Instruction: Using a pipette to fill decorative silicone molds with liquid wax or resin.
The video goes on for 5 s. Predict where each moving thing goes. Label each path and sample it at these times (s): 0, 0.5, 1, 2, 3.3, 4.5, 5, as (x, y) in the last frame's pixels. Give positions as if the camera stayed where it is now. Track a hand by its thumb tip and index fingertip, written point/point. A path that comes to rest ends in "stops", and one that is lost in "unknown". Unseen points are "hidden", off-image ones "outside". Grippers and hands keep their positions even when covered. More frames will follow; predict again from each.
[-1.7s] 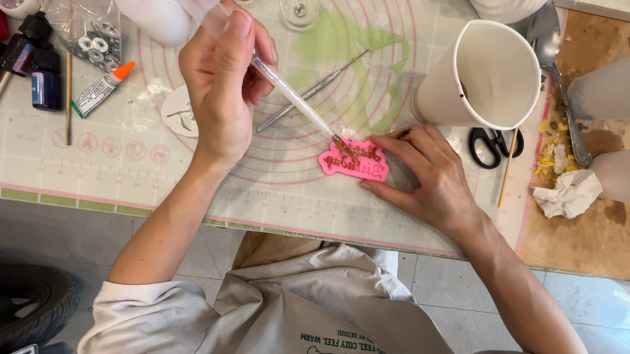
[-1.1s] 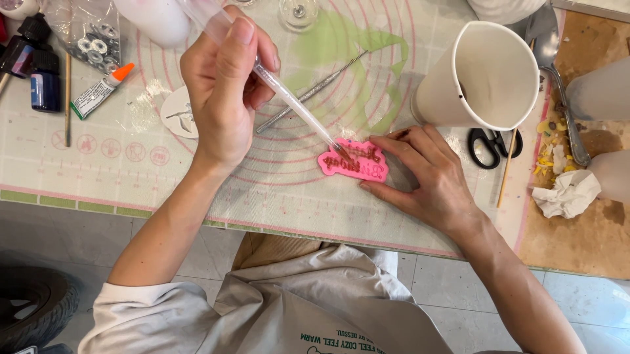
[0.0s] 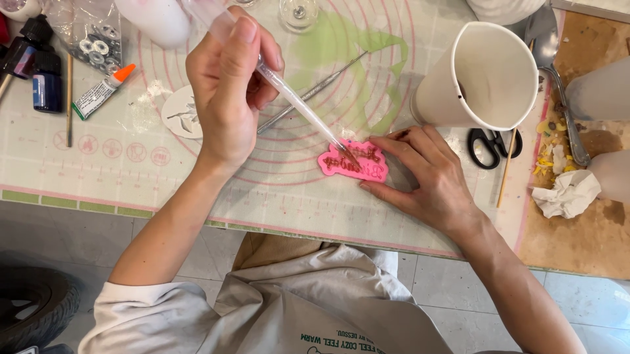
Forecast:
clear plastic pipette: (273, 79) (274, 77) (275, 77) (277, 79) (278, 79) (270, 69) (280, 67)
left hand: (238, 27)/(262, 74) (244, 29)/(267, 74) (242, 27)/(266, 73) (246, 29)/(268, 75) (250, 31)/(272, 76) (239, 24)/(263, 70) (248, 19)/(275, 66)

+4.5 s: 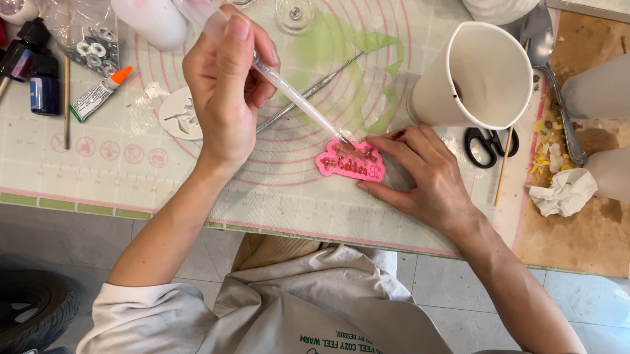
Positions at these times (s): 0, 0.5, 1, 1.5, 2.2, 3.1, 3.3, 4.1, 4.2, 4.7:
clear plastic pipette: (267, 71) (276, 69) (264, 64) (264, 63) (262, 63) (287, 74) (287, 74) (279, 68) stops
left hand: (235, 26)/(260, 72) (244, 21)/(271, 67) (217, 9)/(246, 48) (218, 9)/(246, 54) (216, 8)/(247, 52) (257, 26)/(279, 67) (259, 26)/(280, 67) (250, 21)/(273, 67) stops
right hand: (364, 183)/(372, 140) (364, 183)/(374, 141) (365, 190)/(374, 159) (366, 191)/(373, 160) (390, 159)/(400, 152) (397, 152)/(406, 167) stops

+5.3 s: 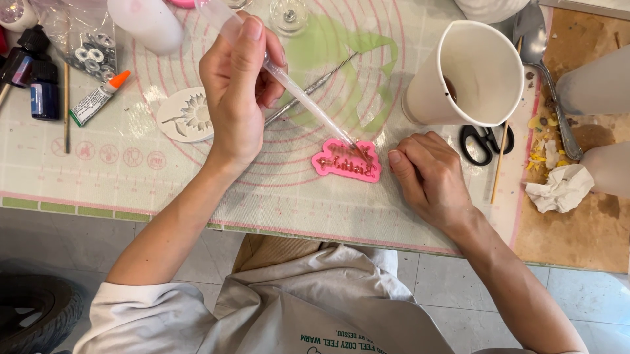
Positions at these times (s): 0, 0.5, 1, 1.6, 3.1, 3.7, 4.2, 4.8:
clear plastic pipette: (278, 74) (281, 75) (280, 76) (282, 78) (249, 68) (271, 82) (273, 78) (246, 106)
left hand: (247, 29)/(270, 70) (250, 31)/(273, 72) (252, 31)/(275, 76) (255, 35)/(279, 77) (182, 8)/(223, 47) (205, 24)/(235, 53) (199, 13)/(233, 47) (164, 57)/(207, 82)
right hand: (391, 154)/(400, 164) (390, 153)/(398, 162) (390, 154)/(399, 162) (390, 153)/(399, 163) (362, 195)/(377, 141) (364, 192)/(374, 152) (363, 183)/(375, 144) (367, 194)/(380, 153)

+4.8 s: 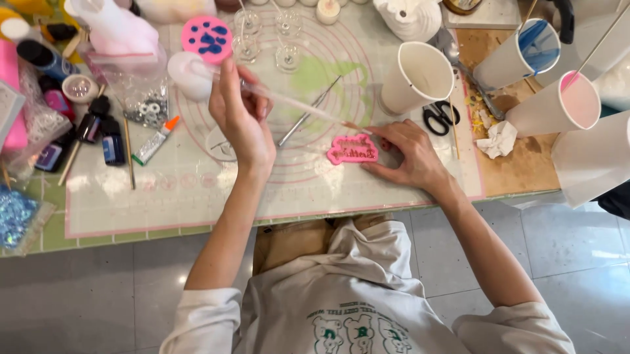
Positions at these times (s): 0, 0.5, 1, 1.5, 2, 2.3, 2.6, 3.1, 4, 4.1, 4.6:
clear plastic pipette: (276, 96) (261, 111) (159, 147) (152, 150) (138, 154) (136, 153) (134, 152) (131, 152) (130, 151) (130, 151) (126, 157)
pink Happy Birthday silicone mold: (352, 149) (352, 149) (344, 144) (328, 131) (311, 123) (302, 117) (283, 100) (283, 114) (263, 99) (261, 96) (270, 110)
thin metal sculpting tool: (309, 111) (309, 111) (309, 111) (309, 111) (309, 111) (309, 111) (285, 91) (282, 97) (265, 84) (264, 83) (269, 91)
left hand: (224, 65)/(247, 84) (207, 87)/(231, 104) (80, 155)/(121, 155) (67, 163)/(108, 160) (63, 164)/(104, 163) (58, 163)/(99, 162) (54, 163)/(96, 162) (52, 163)/(94, 161) (50, 160)/(93, 161) (48, 161)/(92, 161) (48, 168)/(90, 166)
right hand: (365, 167)/(368, 130) (361, 163)/(361, 128) (354, 159)/(355, 125) (338, 147)/(338, 113) (322, 138)/(324, 100) (312, 132)/(317, 99) (291, 115)/(298, 81) (294, 130)/(296, 95) (274, 112)/(275, 79) (272, 109)/(274, 75) (283, 125)/(283, 91)

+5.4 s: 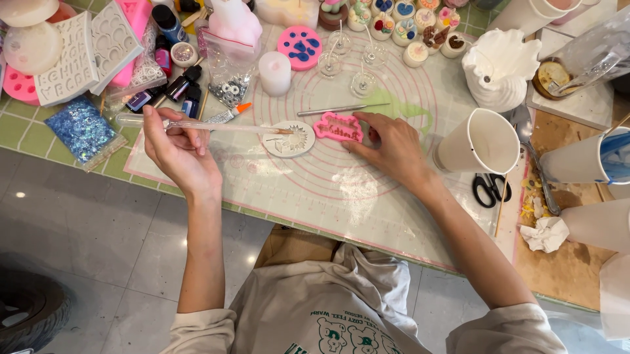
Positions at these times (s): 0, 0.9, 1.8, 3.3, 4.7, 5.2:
clear plastic pipette: (205, 125) (248, 104) (265, 91) stops
pink Happy Birthday silicone mold: (339, 127) (345, 139) stops
left hand: (141, 112)/(173, 123) (203, 82)/(225, 98) (232, 65)/(249, 88) (236, 66)/(252, 90) (229, 66)/(243, 84) (232, 67)/(247, 86)
right hand: (346, 146)/(357, 115) (359, 164)/(370, 122) (367, 162)/(371, 131) stops

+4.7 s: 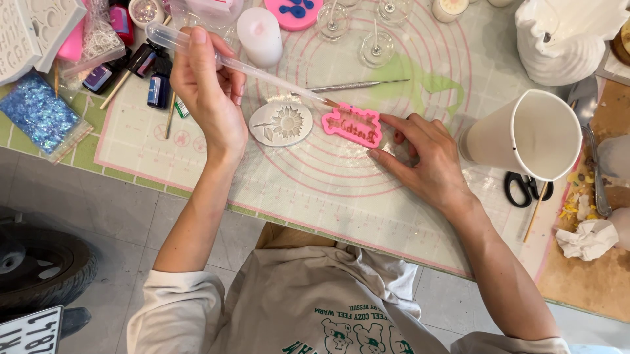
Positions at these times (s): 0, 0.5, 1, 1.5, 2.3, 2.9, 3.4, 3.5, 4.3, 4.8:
clear plastic pipette: (244, 69) (245, 68) (245, 69) (251, 71) (255, 72) (256, 72) (252, 72) (253, 71) (245, 71) (215, 93)
left hand: (194, 38)/(219, 59) (198, 39)/(223, 61) (196, 38)/(223, 60) (204, 40)/(230, 63) (207, 42)/(233, 64) (208, 43)/(234, 63) (205, 41)/(232, 65) (204, 41)/(229, 62) (187, 40)/(217, 60) (147, 76)/(182, 89)

